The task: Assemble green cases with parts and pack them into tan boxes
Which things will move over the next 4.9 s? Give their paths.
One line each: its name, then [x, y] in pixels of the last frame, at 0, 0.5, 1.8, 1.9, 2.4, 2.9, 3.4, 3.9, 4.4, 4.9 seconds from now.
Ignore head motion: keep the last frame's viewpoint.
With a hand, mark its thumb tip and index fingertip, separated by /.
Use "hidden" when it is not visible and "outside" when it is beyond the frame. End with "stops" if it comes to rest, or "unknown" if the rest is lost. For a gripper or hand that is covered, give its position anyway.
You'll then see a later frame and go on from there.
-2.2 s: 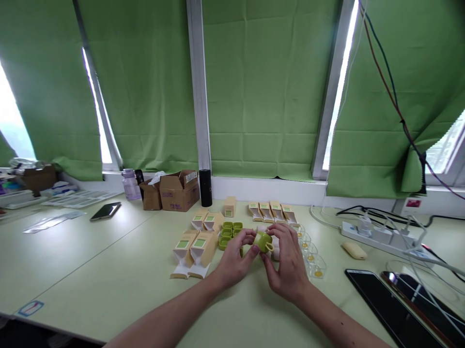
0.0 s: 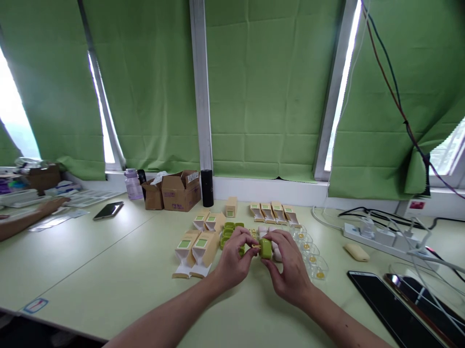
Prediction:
left hand: [256, 246]/[257, 249] [257, 248]/[256, 249] [263, 251]/[262, 231] [262, 253]/[262, 232] [264, 254]/[261, 236] [266, 259]/[265, 243] [266, 258]/[267, 244] [265, 257]/[266, 241] [263, 255]/[264, 241] [260, 252]/[263, 240]
right hand: [268, 256]/[264, 239] [267, 257]/[263, 241] [269, 255]/[263, 234] [270, 255]/[265, 235] [272, 253]/[265, 235] [273, 249]/[262, 248] [272, 248]/[265, 252] stops

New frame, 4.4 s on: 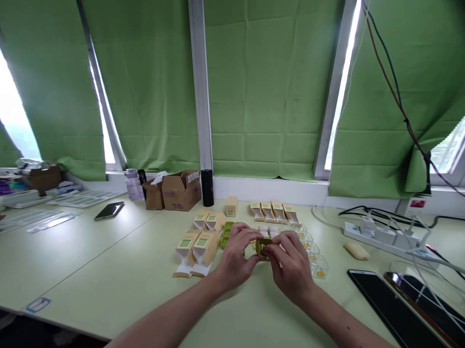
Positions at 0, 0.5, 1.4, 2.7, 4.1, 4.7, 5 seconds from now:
green square lid: [263, 247] [263, 247] [261, 245] [237, 222] [240, 224] [223, 208] [224, 226]
left hand: [263, 254]/[264, 240] [260, 251]/[263, 239] [255, 247]/[261, 236] [237, 224]/[236, 220] [236, 219]/[236, 228] [225, 210]/[222, 217] [222, 246]/[225, 250]
right hand: [271, 248]/[264, 253] [270, 248]/[265, 254] [269, 248]/[264, 253] [252, 247]/[251, 248] [251, 287]/[249, 290] stops

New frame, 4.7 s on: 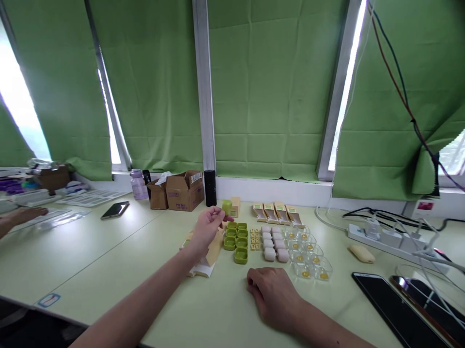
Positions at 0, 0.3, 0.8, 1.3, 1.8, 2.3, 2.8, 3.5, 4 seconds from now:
green square lid: [227, 208] [227, 226] [227, 254] stops
tan box with green label: [235, 209] [235, 209] [235, 209] [235, 209] [235, 209] [235, 209] [235, 209] [236, 206] [253, 213]
left hand: [228, 211]/[225, 217] [225, 246]/[228, 250] [222, 257]/[221, 266] [224, 258]/[224, 267] [224, 258]/[224, 266] [223, 249]/[223, 254] [231, 219]/[231, 212] [242, 215]/[239, 208] [253, 222]/[258, 217]
right hand: [254, 288]/[252, 290] [254, 287]/[251, 289] [253, 289]/[247, 282] [251, 286]/[243, 271] [251, 287]/[243, 272] [251, 287]/[248, 287] [252, 288]/[249, 288] [252, 288]/[248, 284] [275, 246]/[267, 241]

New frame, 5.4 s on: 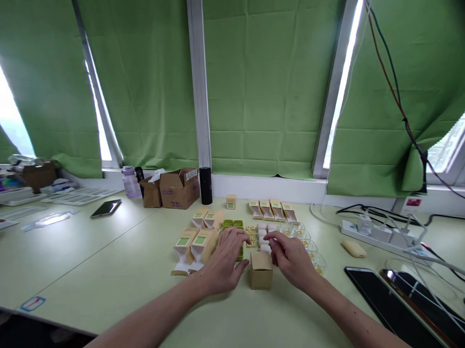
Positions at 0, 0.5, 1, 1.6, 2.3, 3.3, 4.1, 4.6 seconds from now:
tan box with green label: [261, 270] [261, 270] [261, 269] [254, 251] [256, 245] [256, 242] [251, 242] [251, 243]
left hand: [242, 261]/[251, 247] [242, 265]/[253, 250] [260, 289]/[252, 263] [246, 261]/[249, 244] [245, 255]/[256, 244] [244, 254]/[252, 232] [242, 253]/[246, 227] [242, 252]/[248, 228]
right hand: [270, 240]/[263, 243] [271, 240]/[264, 242] [275, 237]/[268, 238] [269, 247]/[265, 228] [263, 260]/[256, 234] [283, 242]/[266, 233] [266, 254]/[255, 243] [263, 254]/[257, 241]

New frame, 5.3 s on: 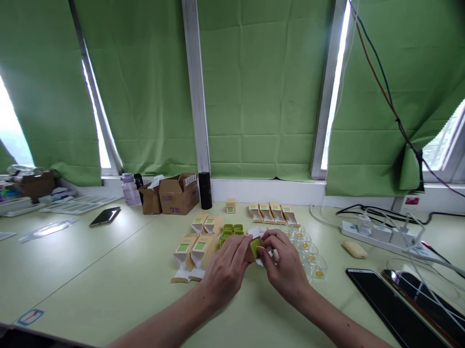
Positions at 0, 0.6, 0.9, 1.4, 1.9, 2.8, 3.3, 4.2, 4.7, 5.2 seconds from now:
tan box with green label: [250, 247] [246, 245] [251, 245] [237, 232] [236, 232] [232, 229] [235, 229] [258, 236] [267, 227] [264, 229]
green lid with yellow loop: [256, 248] [267, 255] [256, 281] [272, 278] [277, 299] [258, 276] [258, 281] stops
clear plastic case base: hidden hidden [256, 248] [255, 258] [257, 286] [258, 297] stops
left hand: [244, 257]/[254, 235] [238, 250]/[249, 231] [243, 254]/[255, 238] [228, 240]/[236, 219] [230, 241]/[234, 218] [230, 232]/[227, 218] [227, 232]/[233, 223] [250, 227]/[253, 218] [262, 241]/[261, 222] [262, 243]/[259, 226]
right hand: [263, 246]/[263, 253] [268, 239]/[271, 247] [246, 263]/[257, 269] [268, 266]/[265, 273] [274, 289]/[267, 293] [253, 265]/[255, 270] [258, 276]/[257, 278] [264, 239]/[255, 235] [272, 229]/[266, 232] [268, 234]/[264, 233]

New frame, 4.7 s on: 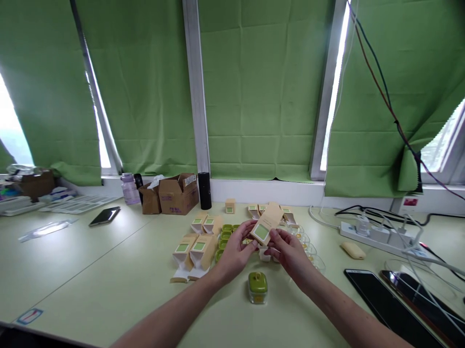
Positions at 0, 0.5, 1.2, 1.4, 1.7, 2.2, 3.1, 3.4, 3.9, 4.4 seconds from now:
tan box with green label: [265, 227] [262, 230] [259, 233] [261, 229] [262, 228] [263, 230] [263, 230] [265, 231] [266, 236] [263, 239]
left hand: [261, 241]/[260, 223] [261, 243]/[258, 226] [257, 251]/[255, 227] [254, 256]/[254, 226] [259, 245]/[254, 228] [252, 237]/[255, 231] [255, 238]/[256, 231] [256, 244]/[256, 231] [250, 230]/[250, 241] [255, 235]/[246, 248]
right hand: [270, 230]/[265, 232] [267, 234]/[262, 234] [263, 238]/[260, 233] [265, 235]/[260, 233] [266, 234]/[262, 233] [269, 231]/[265, 235] [269, 231]/[260, 232] [268, 231]/[263, 228] [268, 232]/[267, 229] [266, 234]/[264, 231]

